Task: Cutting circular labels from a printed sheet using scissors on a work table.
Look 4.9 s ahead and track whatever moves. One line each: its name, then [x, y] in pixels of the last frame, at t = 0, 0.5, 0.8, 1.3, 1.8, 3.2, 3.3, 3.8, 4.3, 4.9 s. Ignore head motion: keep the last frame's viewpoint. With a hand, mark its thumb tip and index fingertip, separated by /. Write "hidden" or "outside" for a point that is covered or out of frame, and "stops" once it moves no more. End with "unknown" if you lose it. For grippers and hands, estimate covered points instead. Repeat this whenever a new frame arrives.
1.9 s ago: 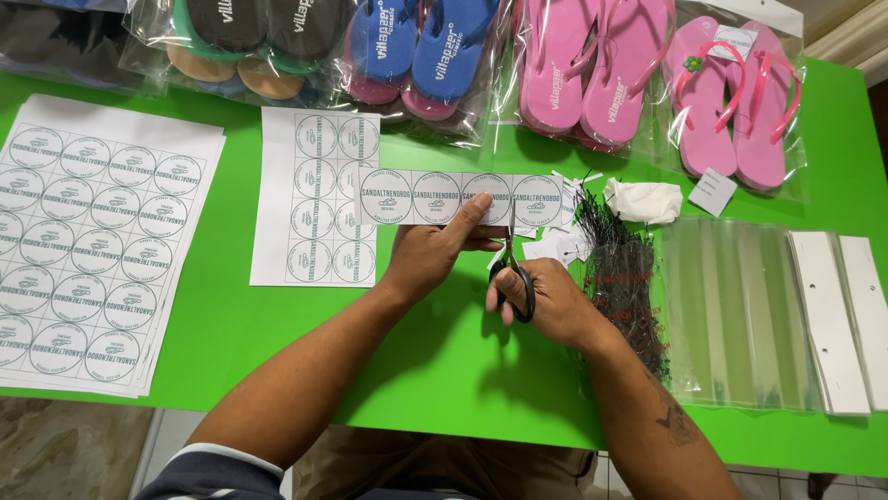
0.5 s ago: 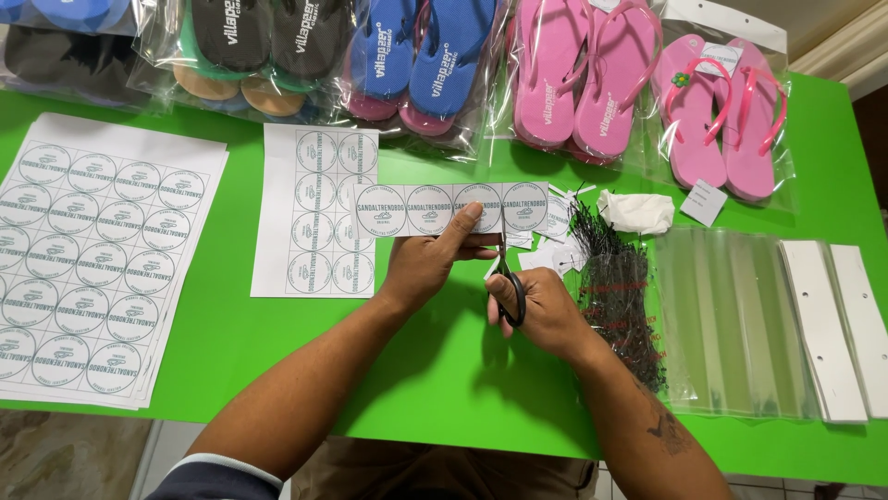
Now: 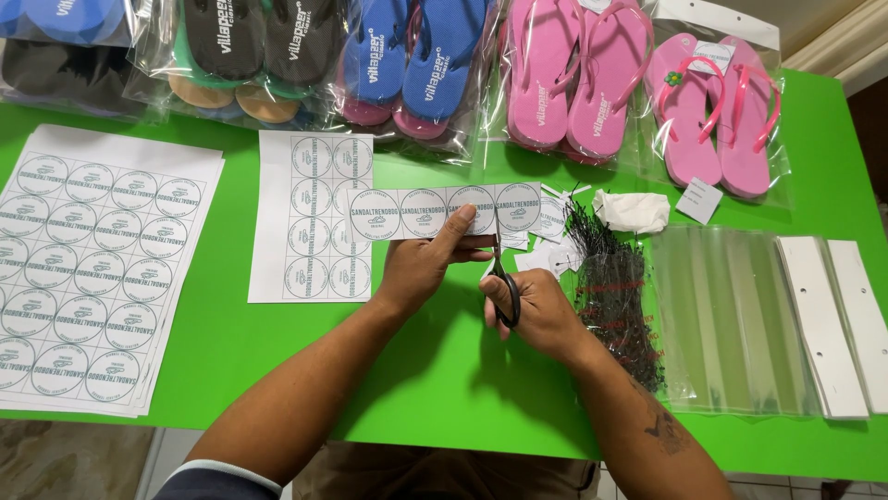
strip of printed round labels: [445, 211] [441, 215] [449, 227] [453, 228] [453, 228] [449, 226] [453, 229] [459, 235] stops
left hand: [470, 220]/[473, 224] [475, 222]/[479, 228] [492, 225]/[495, 231] [492, 230]/[493, 236] [489, 231]/[490, 235] [493, 225]/[490, 219] [490, 221]/[486, 214] [495, 226]/[493, 216] [496, 235]/[488, 218] [493, 230]/[488, 222]

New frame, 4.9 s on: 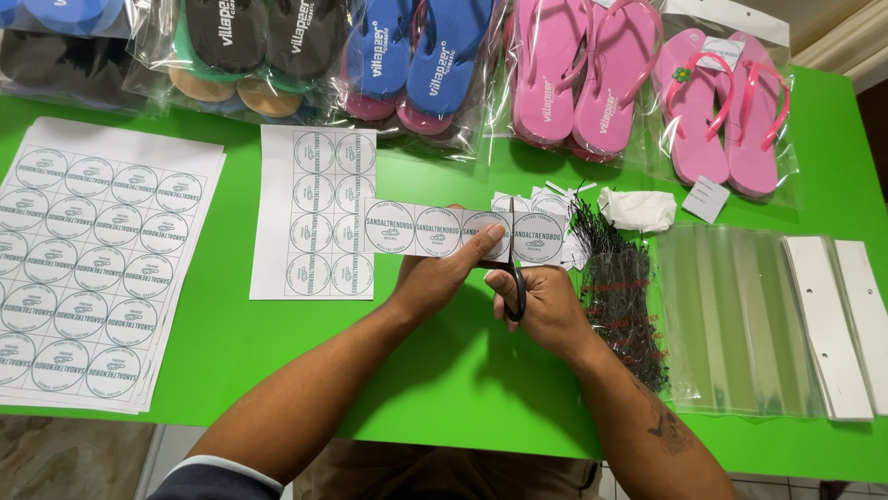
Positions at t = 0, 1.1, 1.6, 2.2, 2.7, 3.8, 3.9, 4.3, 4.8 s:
black-handled scissors: [511, 264] [565, 244] [588, 244] [605, 246] [598, 246] [539, 247] [574, 243] [619, 243] [502, 275]
strip of printed round labels: [463, 232] [449, 234] [456, 223] [469, 218] [458, 212] [448, 213] [447, 211] [481, 209] [467, 199]
left hand: [498, 229]/[492, 220] [510, 230]/[508, 236] [504, 237]/[489, 246] [494, 237]/[485, 243] [491, 227]/[481, 236] [482, 226]/[482, 230] [484, 219]/[484, 225] [486, 222]/[480, 232] [474, 208]/[477, 211]
right hand: [487, 272]/[495, 317] [505, 256]/[513, 244] [518, 246]/[548, 229] [540, 232]/[571, 219] [540, 232]/[544, 229] [525, 242]/[497, 265] [536, 234]/[530, 234] [565, 222]/[572, 217] [489, 286]/[478, 312]

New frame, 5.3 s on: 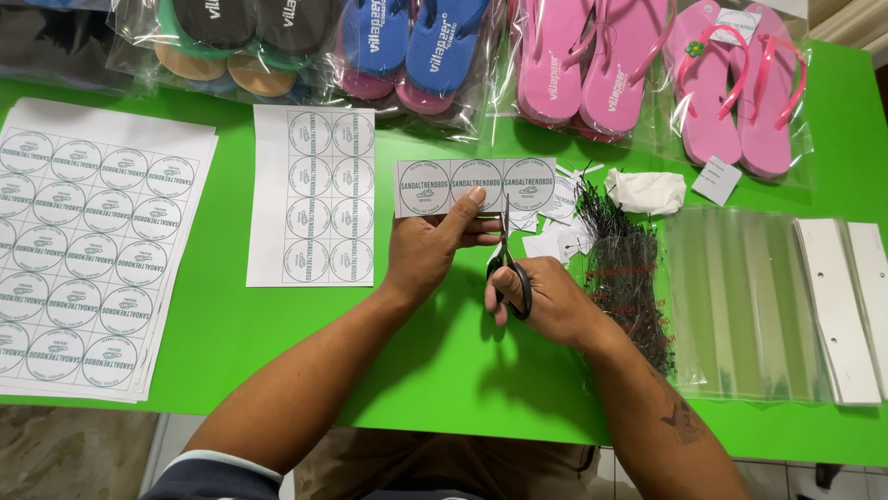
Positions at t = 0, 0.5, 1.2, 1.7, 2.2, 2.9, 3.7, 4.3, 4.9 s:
strip of printed round labels: [475, 186] [478, 190] [481, 192] [480, 190] [477, 189] [474, 190] [485, 209] stops
left hand: [478, 201]/[483, 200] [485, 201]/[487, 198] [487, 204]/[488, 202] [485, 201]/[489, 199] [484, 198]/[490, 200] [484, 198]/[490, 204] [503, 208]/[499, 208] stops

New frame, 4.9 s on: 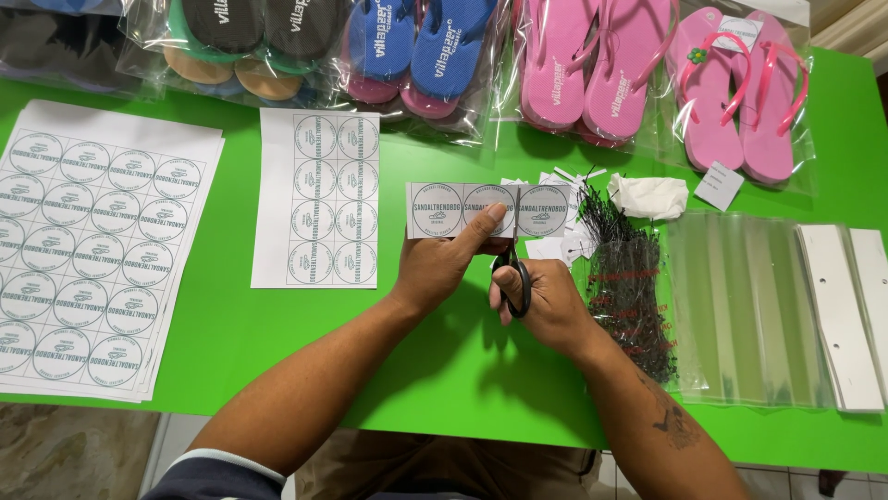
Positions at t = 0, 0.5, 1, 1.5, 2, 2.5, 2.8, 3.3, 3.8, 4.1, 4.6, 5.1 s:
black-handled scissors: [513, 260] [514, 259] [511, 258] [519, 257] [520, 257] [518, 256] [518, 256] [518, 255] [510, 263] [495, 276] [597, 236] [637, 220]
strip of printed round labels: [487, 210] [486, 209] [484, 209] [493, 224] [494, 223] [492, 223] [494, 222] [494, 222] [462, 217] [426, 189] [467, 218] [470, 222]
single printed label: hidden hidden hidden hidden hidden hidden hidden hidden [536, 221] [492, 172] [528, 223] [558, 202]
left hand: [503, 211]/[500, 209] [502, 211]/[500, 213] [499, 211]/[492, 205] [508, 218]/[497, 201] [508, 219]/[499, 200] [509, 219]/[499, 196] [509, 219]/[495, 195] [510, 222]/[497, 198] [515, 219]/[496, 199] [473, 189]/[459, 175] [509, 224]/[492, 223] [507, 217]/[496, 226]
right hand: [493, 264]/[492, 307] [490, 264]/[494, 310] [486, 266]/[494, 309] [498, 261]/[491, 302] [498, 263]/[495, 305] [497, 261]/[496, 306] [495, 261]/[495, 307] [495, 259]/[497, 307] [491, 258]/[493, 309] [473, 292]/[491, 327] [530, 232]/[558, 214] [570, 208]/[597, 198]

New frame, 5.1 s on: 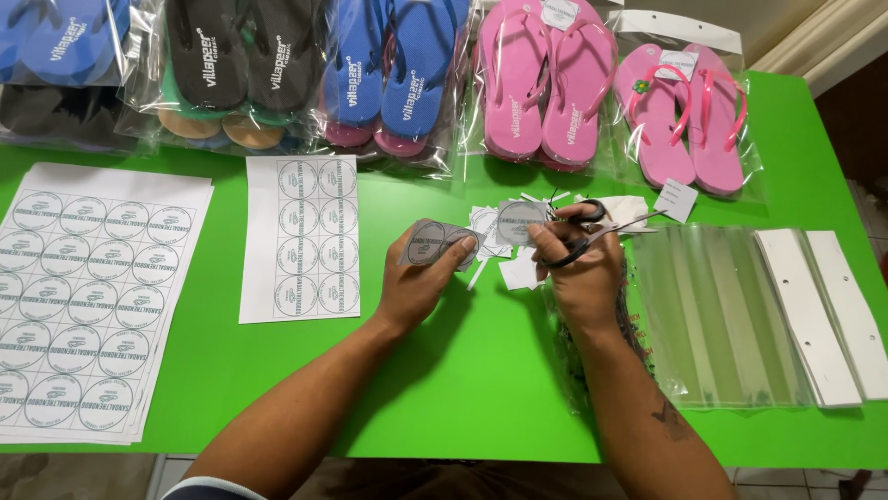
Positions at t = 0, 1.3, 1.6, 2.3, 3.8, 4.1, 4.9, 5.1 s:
black-handled scissors: [594, 233] [556, 245] [562, 242] [574, 236] [480, 278] stops
strip of printed round labels: [441, 246] [457, 247] [468, 232] [474, 224] stops
single printed label: [522, 222] [491, 225] hidden hidden hidden hidden hidden hidden
left hand: [474, 239]/[466, 248] [479, 245]/[474, 251] [478, 241]/[475, 249] [467, 229]/[460, 232] [459, 222]/[455, 229] stops
right hand: [533, 226]/[556, 216] [495, 252]/[518, 237] [506, 242]/[532, 231] [541, 223]/[534, 223] [470, 284]/[474, 325] stops

